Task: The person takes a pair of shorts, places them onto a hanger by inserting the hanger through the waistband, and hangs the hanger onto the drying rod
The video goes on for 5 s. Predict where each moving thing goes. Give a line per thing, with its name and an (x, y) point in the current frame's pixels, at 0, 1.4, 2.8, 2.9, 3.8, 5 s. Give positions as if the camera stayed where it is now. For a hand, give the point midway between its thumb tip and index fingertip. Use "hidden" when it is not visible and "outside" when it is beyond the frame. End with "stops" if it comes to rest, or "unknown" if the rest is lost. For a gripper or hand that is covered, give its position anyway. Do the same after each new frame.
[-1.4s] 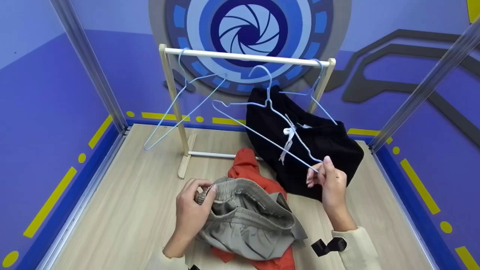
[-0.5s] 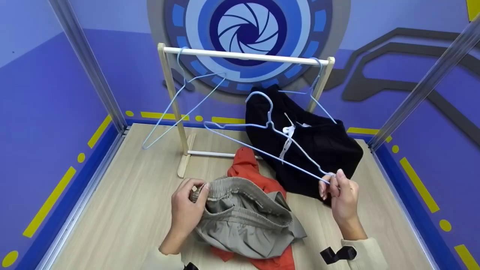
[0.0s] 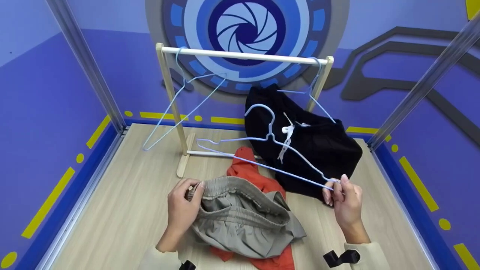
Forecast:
light blue wire hanger: (270, 141) (280, 165) (272, 179) (268, 186) (257, 186) (242, 199)
left hand: (206, 187) (201, 185) (204, 186) (205, 187) (206, 188) (218, 191)
right hand: (344, 191) (359, 200) (357, 202) (355, 201) (345, 203) (328, 211)

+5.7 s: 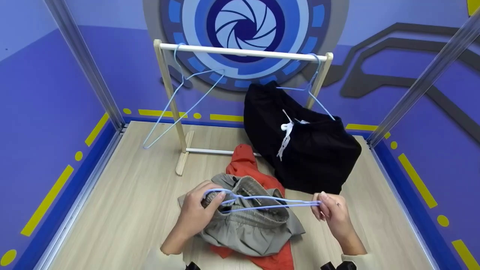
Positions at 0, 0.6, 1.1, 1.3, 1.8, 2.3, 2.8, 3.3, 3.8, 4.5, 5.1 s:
left hand: (228, 195) (233, 207) stops
right hand: (327, 206) (325, 200) (310, 196) (305, 200) (293, 209) (286, 216) (283, 218) (283, 220) (287, 220) (294, 211) (304, 205)

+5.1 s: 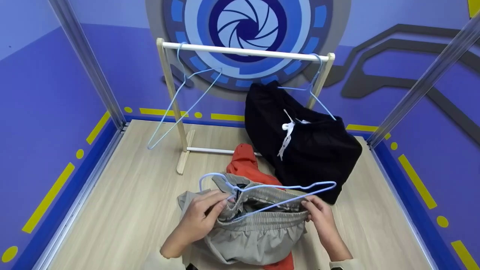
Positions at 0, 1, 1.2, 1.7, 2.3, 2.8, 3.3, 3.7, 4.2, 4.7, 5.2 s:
light blue wire hanger: (239, 191) (245, 202) (245, 202) (246, 204) (250, 208) (249, 208) (251, 208) (244, 206) stops
left hand: (232, 203) (235, 214) (235, 214) (236, 218) (238, 222) (236, 222) (235, 222) (231, 221) (232, 220) (235, 215) (235, 214)
right hand: (304, 204) (315, 199) (318, 197) (318, 195) (321, 190) (319, 192) (318, 193) (316, 192) (313, 195) (310, 197) (305, 197)

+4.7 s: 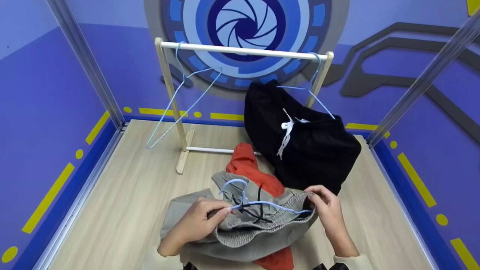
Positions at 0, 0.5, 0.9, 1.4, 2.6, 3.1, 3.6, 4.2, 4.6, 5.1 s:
gray shorts: (246, 225) (246, 224) (243, 223) (241, 223) (241, 221) (243, 219) (250, 212) (250, 209) (250, 208) (246, 217)
light blue wire hanger: (245, 204) (245, 204) (245, 204) (245, 202) (244, 199) (250, 193) (266, 180) (281, 172) (287, 167) (267, 179)
left hand: (235, 214) (234, 213) (236, 214) (236, 210) (232, 209) (228, 207) (215, 200) (190, 193) (186, 193) (198, 188)
right hand: (310, 196) (304, 196) (297, 196) (289, 197) (289, 208) (297, 206) (307, 199) unknown

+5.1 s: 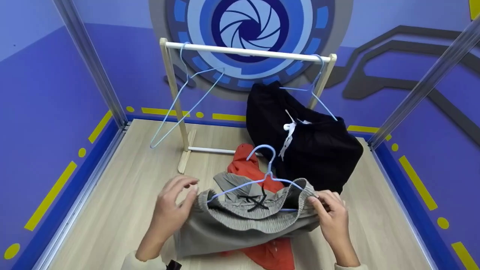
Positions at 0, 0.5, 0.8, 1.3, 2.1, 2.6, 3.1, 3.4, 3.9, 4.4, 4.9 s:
light blue wire hanger: (269, 179) (258, 188) (260, 188) (253, 185) (250, 183) (247, 177) (250, 177) (253, 181) (256, 182) (254, 180) (247, 187)
left hand: (201, 187) (222, 205) (221, 204) (216, 204) (215, 204) (212, 198) (214, 198) (216, 198) (217, 197) (217, 193) (223, 195)

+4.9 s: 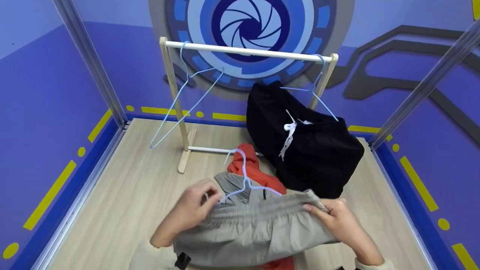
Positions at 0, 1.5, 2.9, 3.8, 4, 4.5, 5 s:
gray shorts: (251, 227) (247, 221) (265, 158) (253, 155) (250, 159) stops
light blue wire hanger: (247, 187) (257, 189) (295, 92) (274, 82) (265, 86) stops
left hand: (222, 196) (222, 199) (243, 247) (246, 259) (246, 261) (239, 259) (234, 258)
right hand: (317, 215) (300, 229) (321, 159) (294, 137) (288, 140) (289, 151) (301, 177)

